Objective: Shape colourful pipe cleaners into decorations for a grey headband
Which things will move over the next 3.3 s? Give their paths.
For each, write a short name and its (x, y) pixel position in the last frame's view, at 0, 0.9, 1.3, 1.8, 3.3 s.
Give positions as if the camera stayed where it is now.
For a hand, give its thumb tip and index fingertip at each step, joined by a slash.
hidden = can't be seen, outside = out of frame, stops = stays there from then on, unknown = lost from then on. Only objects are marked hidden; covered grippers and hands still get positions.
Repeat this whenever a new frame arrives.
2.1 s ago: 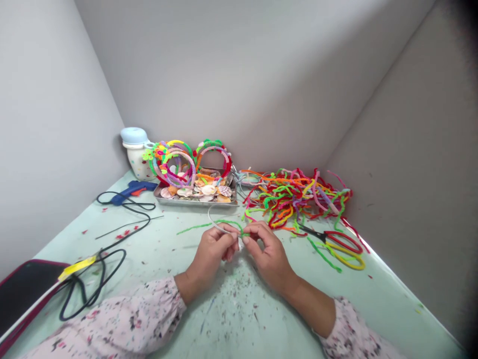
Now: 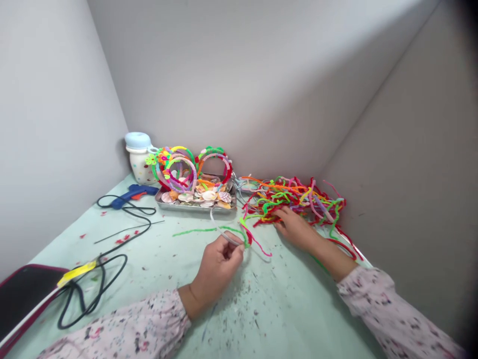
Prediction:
right hand: (278, 223)/(270, 215) (265, 227)/(257, 226) (253, 250)/(247, 244) stops

